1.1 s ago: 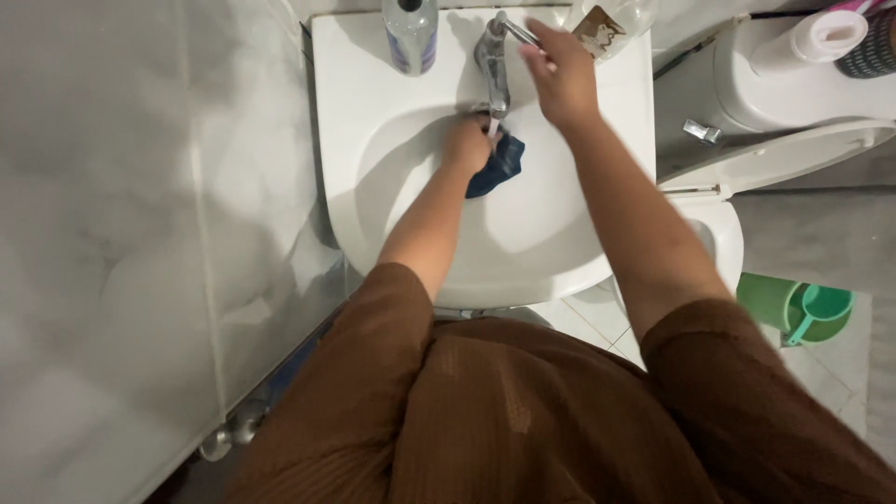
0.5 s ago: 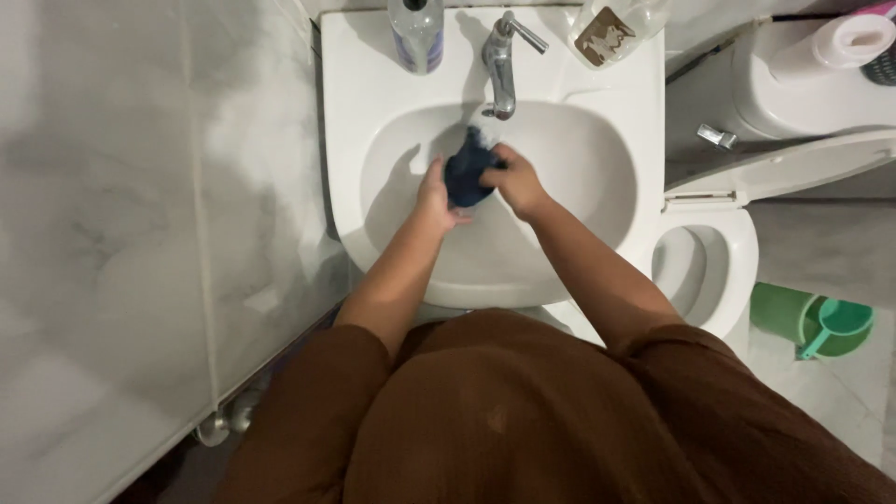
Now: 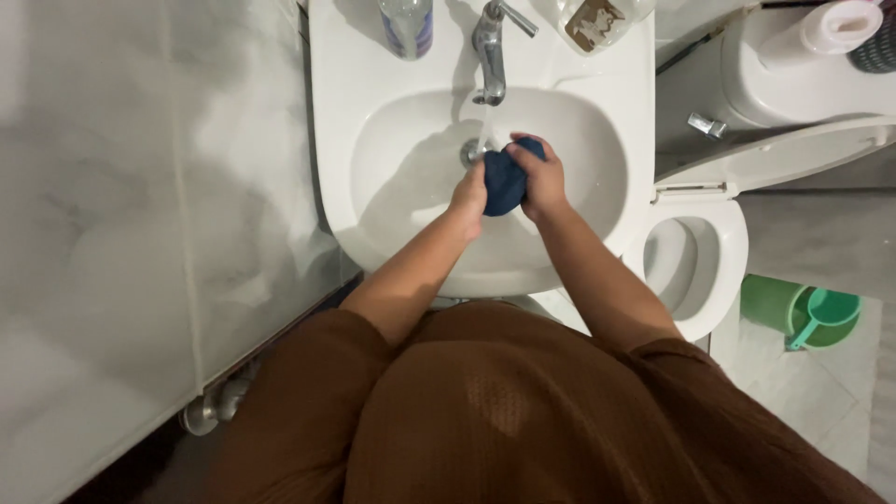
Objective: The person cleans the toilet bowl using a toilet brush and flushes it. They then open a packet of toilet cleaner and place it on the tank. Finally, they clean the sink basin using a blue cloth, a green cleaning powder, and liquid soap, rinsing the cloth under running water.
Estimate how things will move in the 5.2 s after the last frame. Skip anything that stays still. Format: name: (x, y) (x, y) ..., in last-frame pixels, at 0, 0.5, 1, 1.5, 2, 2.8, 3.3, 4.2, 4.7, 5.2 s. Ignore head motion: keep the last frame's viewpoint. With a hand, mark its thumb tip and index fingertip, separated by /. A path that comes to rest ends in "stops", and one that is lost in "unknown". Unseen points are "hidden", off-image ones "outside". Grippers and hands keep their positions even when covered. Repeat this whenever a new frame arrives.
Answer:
dark blue cloth: (505, 178) (507, 173) (499, 206) (475, 157) (484, 175) (492, 192) (496, 192) (485, 185) (455, 176) (455, 177)
left hand: (482, 149)/(483, 162) (505, 151)/(489, 149) (503, 197)/(492, 191) (455, 160)/(435, 143) (452, 183)/(438, 170) (467, 161)/(489, 184) (495, 154)/(474, 170) (465, 167)/(456, 169) (443, 206)/(425, 202) (441, 196)/(420, 189)
right hand: (510, 140)/(516, 133) (533, 136)/(523, 157) (515, 151)/(503, 173) (521, 146)/(535, 147) (499, 167)/(517, 150) (511, 147)/(508, 145) (513, 161)/(509, 170) (502, 149)/(497, 157) (453, 167)/(487, 148) (467, 176)/(493, 155)

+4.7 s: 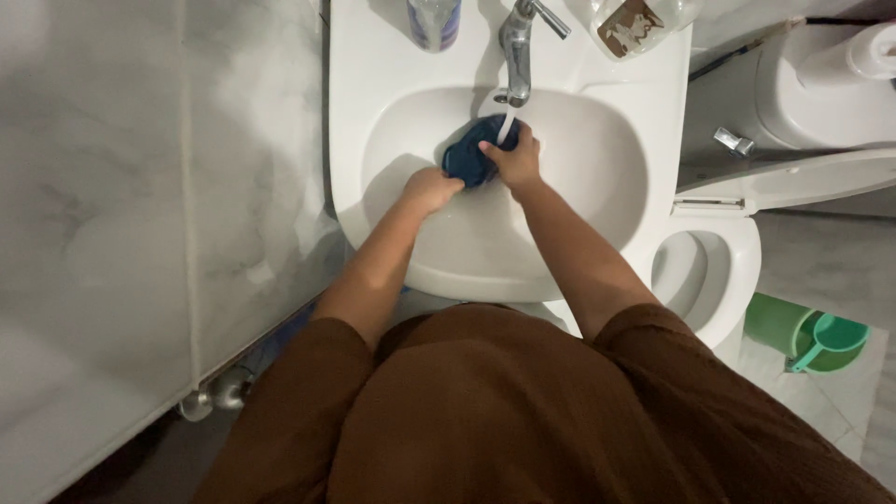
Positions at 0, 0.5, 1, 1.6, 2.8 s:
dark blue cloth: (476, 153) (476, 154) (460, 169) (470, 173) (501, 173)
left hand: (462, 184)/(444, 180) (461, 173)/(440, 166) (446, 131)/(447, 156) (460, 132)/(460, 144) (510, 162)/(498, 162)
right hand: (474, 143)/(512, 124) (488, 153)/(517, 131) (453, 175)/(466, 162) (472, 188)/(479, 165) (528, 141)/(507, 158)

